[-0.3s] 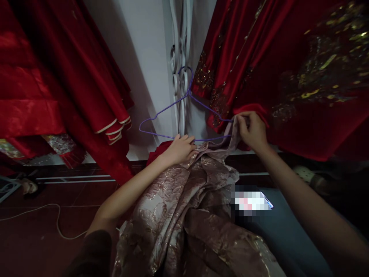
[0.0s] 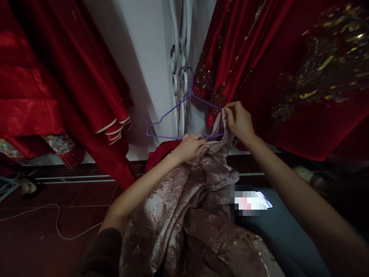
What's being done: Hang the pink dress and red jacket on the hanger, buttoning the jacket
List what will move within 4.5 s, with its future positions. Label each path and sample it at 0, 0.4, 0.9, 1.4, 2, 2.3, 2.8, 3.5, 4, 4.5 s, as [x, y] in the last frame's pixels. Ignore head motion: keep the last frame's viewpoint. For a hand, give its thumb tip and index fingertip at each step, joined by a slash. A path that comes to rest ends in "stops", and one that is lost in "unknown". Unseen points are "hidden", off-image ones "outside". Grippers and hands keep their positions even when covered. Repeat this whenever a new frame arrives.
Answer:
red jacket: [159, 154] [159, 154] [159, 154] [159, 154] [157, 159] [151, 153] [169, 134] [166, 128] [174, 125] [186, 122]
purple hanger: [190, 103] [195, 104] [200, 100] [197, 102] [195, 103] [195, 103] [195, 101] [191, 95] stops
left hand: [208, 147]/[205, 147] [162, 135]/[163, 139] [154, 143]/[155, 143] unknown
right hand: [228, 110]/[223, 108] [228, 102]/[229, 105] [230, 97]/[233, 101] [218, 108]/[218, 109] [222, 105]/[217, 108] [221, 105]/[216, 108] [218, 110]/[213, 112] [190, 125]/[184, 127] [199, 118]/[198, 110] [259, 109]/[257, 102]

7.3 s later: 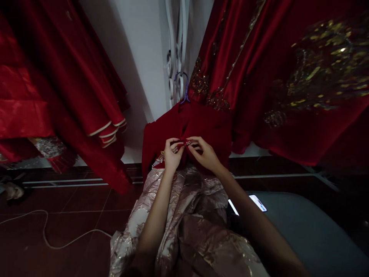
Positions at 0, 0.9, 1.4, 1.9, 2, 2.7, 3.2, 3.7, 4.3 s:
left hand: [185, 148]/[179, 141] [186, 146]/[180, 142] [186, 146]/[183, 142] [185, 146]/[183, 141] [184, 146]/[183, 141] [185, 147]/[186, 142] [186, 148]/[187, 142] [175, 148]/[177, 148] [161, 151]/[163, 148]
right hand: [191, 149]/[189, 141] [191, 146]/[189, 140] [191, 143]/[188, 138] [190, 144]/[186, 138] [189, 145]/[186, 139] [186, 145]/[188, 137] [206, 154]/[204, 140] [211, 162]/[207, 151] [173, 154]/[170, 150]

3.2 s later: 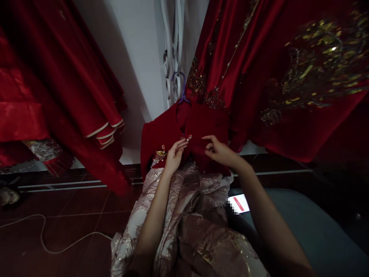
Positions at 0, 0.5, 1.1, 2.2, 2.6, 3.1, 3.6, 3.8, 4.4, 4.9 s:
left hand: [184, 147]/[185, 142] [173, 147]/[175, 147] [159, 151]/[161, 148] [164, 152]/[164, 149] [166, 165]/[164, 157] [174, 163]/[172, 157] [173, 168]/[174, 163] stops
right hand: [204, 152]/[202, 139] [209, 160]/[205, 150] [171, 153]/[169, 150] [168, 148]/[165, 145] [188, 157]/[186, 158] [188, 163]/[189, 159] [190, 166]/[190, 163] [184, 165]/[184, 164] [179, 161]/[178, 159] [179, 162]/[178, 160]

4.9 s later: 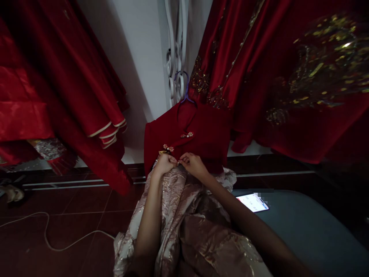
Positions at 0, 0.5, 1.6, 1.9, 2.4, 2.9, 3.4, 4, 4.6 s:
left hand: [176, 166]/[178, 164] [170, 165]/[172, 162] [181, 165]/[179, 163] [182, 164]/[179, 161] [183, 164]/[180, 161] [183, 165]/[180, 162] [182, 165]/[180, 162] [183, 166]/[179, 163] [185, 164]/[179, 162]
right hand: [182, 162]/[181, 160] [190, 154]/[190, 154] [192, 163]/[191, 163] [189, 163]/[188, 161] [187, 163]/[186, 158] [185, 163]/[184, 160] stops

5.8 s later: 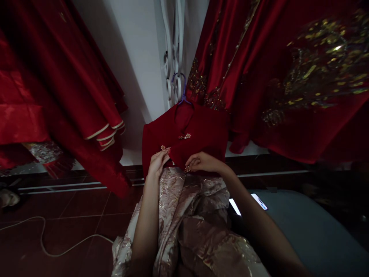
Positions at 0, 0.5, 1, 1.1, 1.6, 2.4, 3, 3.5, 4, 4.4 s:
red jacket: [187, 140] [187, 140] [191, 142] [192, 142] [192, 142] [186, 126] [186, 124] [168, 148] [151, 169] [151, 169]
pink brocade dress: [180, 218] [180, 218] [180, 218] [180, 218] [180, 218] [180, 218] [180, 218] [184, 212] stops
left hand: [167, 151]/[169, 150] [170, 150]/[173, 149] [187, 138]/[185, 136] [187, 138]/[184, 136] [188, 138]/[188, 136] [159, 132]/[159, 116] [144, 128]/[146, 126] unknown
right hand: [191, 170]/[187, 167] [193, 174]/[188, 171] [204, 177]/[196, 175] [205, 177]/[197, 175] [198, 170]/[192, 168] [196, 119]/[205, 117] [216, 113]/[221, 123] [232, 112]/[229, 113] [232, 113]/[228, 110] [240, 117]/[236, 115]

